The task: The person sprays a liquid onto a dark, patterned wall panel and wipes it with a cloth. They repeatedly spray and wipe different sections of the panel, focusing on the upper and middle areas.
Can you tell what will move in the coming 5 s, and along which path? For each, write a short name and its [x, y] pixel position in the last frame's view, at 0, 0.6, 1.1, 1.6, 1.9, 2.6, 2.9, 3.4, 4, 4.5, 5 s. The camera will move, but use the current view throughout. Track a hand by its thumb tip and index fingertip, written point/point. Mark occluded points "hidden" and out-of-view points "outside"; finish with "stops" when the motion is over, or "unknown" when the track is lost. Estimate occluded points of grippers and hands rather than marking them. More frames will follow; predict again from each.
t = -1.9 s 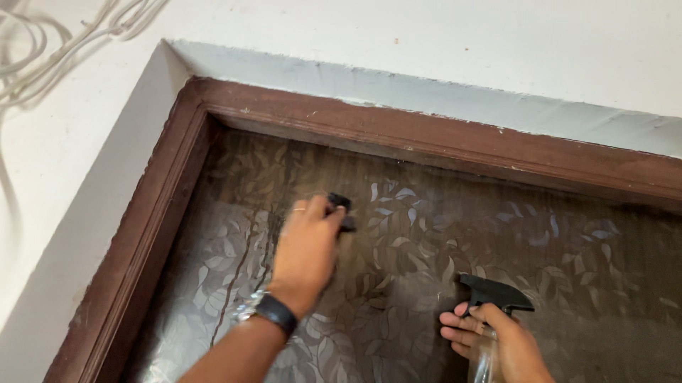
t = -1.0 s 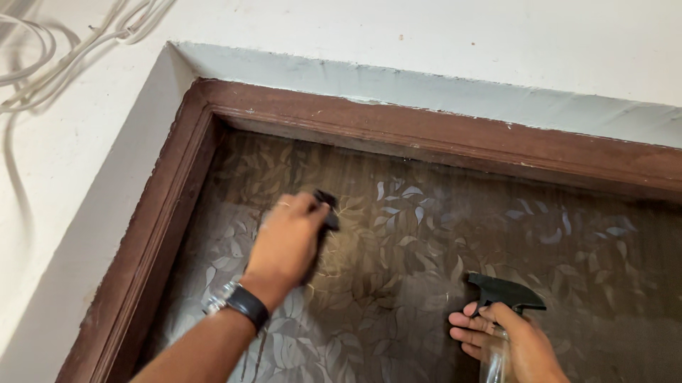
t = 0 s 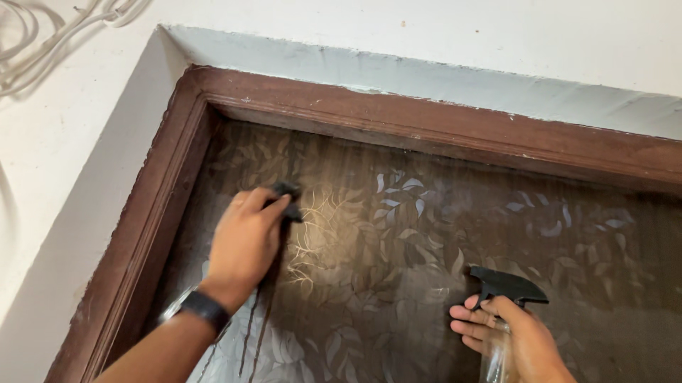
small dark cloth: [286, 202] [261, 203] [231, 202] [224, 196] [253, 205] [222, 185] [217, 226] [221, 232] [243, 241] [244, 263] [256, 259]
left hand: [277, 218]/[287, 200] [248, 227]/[265, 203] [217, 227]/[233, 201] [212, 223]/[223, 198] [258, 236]/[243, 203] [257, 228]/[216, 185] [259, 280]/[212, 229] [266, 285]/[216, 236] [286, 297]/[236, 245] [230, 299]/[244, 267] [261, 282]/[263, 266]

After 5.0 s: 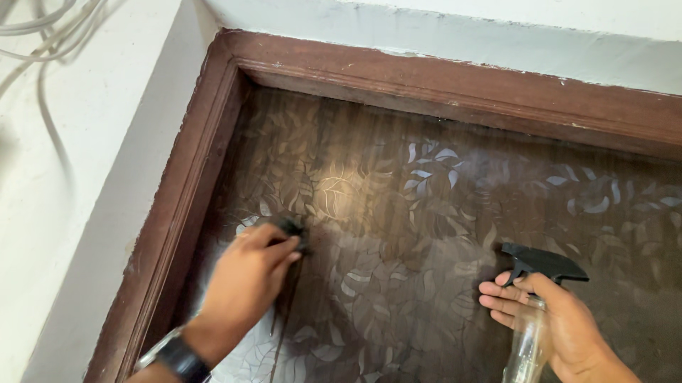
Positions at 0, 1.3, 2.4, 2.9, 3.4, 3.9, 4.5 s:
small dark cloth: [287, 233] [313, 207] [335, 223] [346, 230] [364, 242] [369, 219] [403, 257]
left hand: [292, 255]/[293, 240] [314, 222]/[312, 211] [341, 241]/[339, 228] [352, 251]/[350, 236] [371, 263]/[370, 248] [377, 241]/[374, 228] [406, 283]/[411, 268]

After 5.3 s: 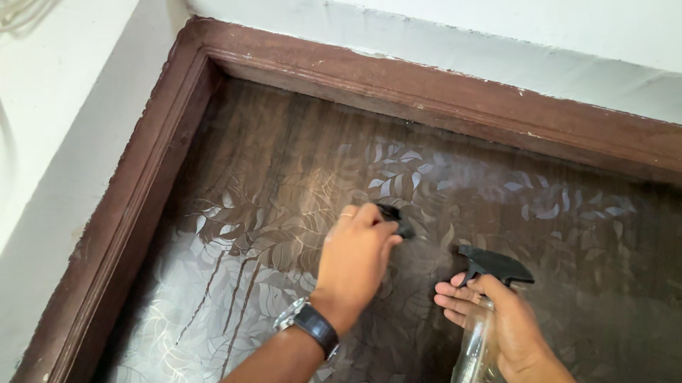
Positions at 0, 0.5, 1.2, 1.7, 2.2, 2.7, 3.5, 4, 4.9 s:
small dark cloth: [393, 220] [405, 219] [385, 221] [401, 214] [462, 249] [454, 261] [441, 290] [448, 308] [438, 247]
clear spray bottle with black trigger: [478, 322] [513, 342] [516, 343] [515, 341] [514, 343] [467, 354] [369, 329] [365, 345] [339, 329]
left hand: [397, 242]/[395, 231] [405, 240]/[402, 234] [391, 242]/[389, 230] [411, 232]/[406, 224] [480, 265]/[467, 255] [491, 303]/[462, 267] [410, 282]/[411, 267] [434, 279]/[425, 297] [370, 271]/[374, 271]
right hand: [479, 278]/[458, 282] [509, 300]/[488, 304] [513, 303]/[491, 304] [513, 301]/[492, 305] [514, 302]/[492, 302] [489, 258]/[472, 275] [439, 310]/[444, 282] [423, 336]/[432, 286] [448, 273]/[436, 244]

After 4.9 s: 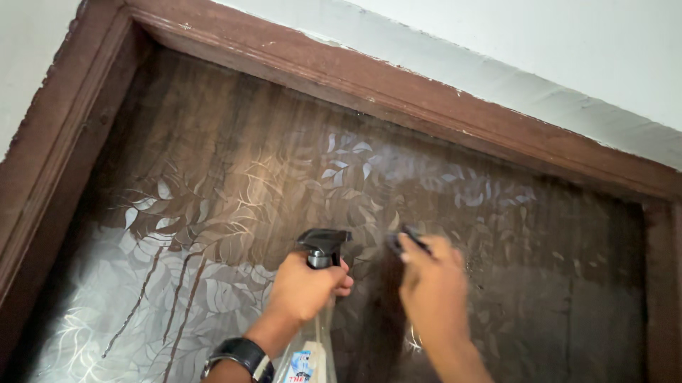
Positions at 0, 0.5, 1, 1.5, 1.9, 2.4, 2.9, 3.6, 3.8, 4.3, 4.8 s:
small dark cloth: [405, 242] [411, 246] [433, 263] [457, 287] [486, 275] [492, 282] [509, 287] [493, 281] [526, 266] [521, 272] [527, 264]
right hand: [414, 265]/[404, 239] [412, 264]/[408, 241] [431, 277]/[434, 258] [454, 296]/[457, 279] [483, 286]/[487, 268] [488, 294]/[492, 277] [507, 297]/[513, 280] [495, 294]/[500, 279] [524, 278]/[528, 264] [520, 285]/[526, 269] [525, 273]/[530, 260]

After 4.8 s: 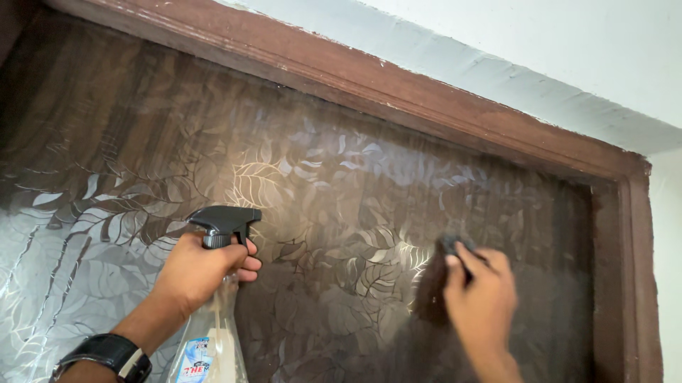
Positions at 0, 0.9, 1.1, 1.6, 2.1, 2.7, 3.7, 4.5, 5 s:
small dark cloth: [455, 250] [465, 272] [505, 269] [503, 248] [489, 243] [502, 251] [489, 239] [541, 295] [538, 305]
clear spray bottle with black trigger: [211, 313] [337, 333] [351, 334] [362, 334] [362, 333] [365, 335] [359, 331] [357, 331] [352, 331]
left hand: [241, 250]/[248, 249] [373, 273]/[371, 273] [386, 275]/[383, 274] [391, 278]/[388, 278] [391, 277]/[389, 281] [392, 277]/[389, 287] [386, 272]/[384, 274] [389, 272]/[384, 276] [382, 272]/[380, 272]
right hand: [452, 261]/[460, 246] [469, 288]/[473, 271] [502, 280]/[508, 264] [503, 262]/[506, 243] [489, 256]/[486, 237] [500, 259]/[502, 243] [488, 253]/[487, 234] [534, 302]/[539, 284] [535, 313]/[538, 292]

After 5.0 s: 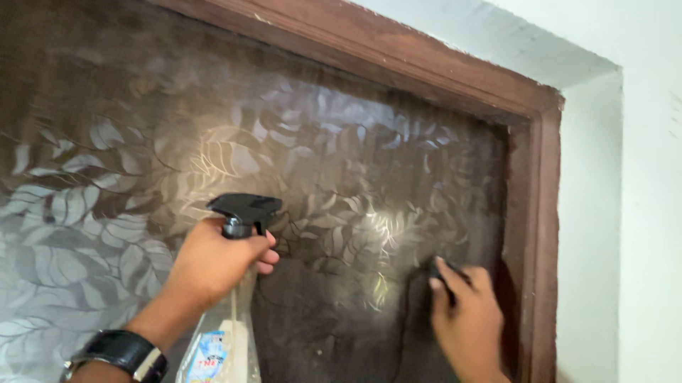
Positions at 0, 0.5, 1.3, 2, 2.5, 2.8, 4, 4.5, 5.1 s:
small dark cloth: [440, 271] [454, 266] [487, 223] [476, 248] [490, 245] [492, 213] [481, 291] [479, 293] [456, 287]
clear spray bottle with black trigger: [224, 305] [230, 304] [232, 309] [237, 307] [237, 306] [236, 305] stops
right hand: [436, 280]/[441, 258] [452, 274]/[456, 254] [487, 238]/[489, 222] [480, 253]/[478, 241] [491, 254]/[486, 241] [494, 225]/[491, 213] [479, 301]/[481, 285] [478, 304]/[478, 291] [458, 302]/[457, 288]

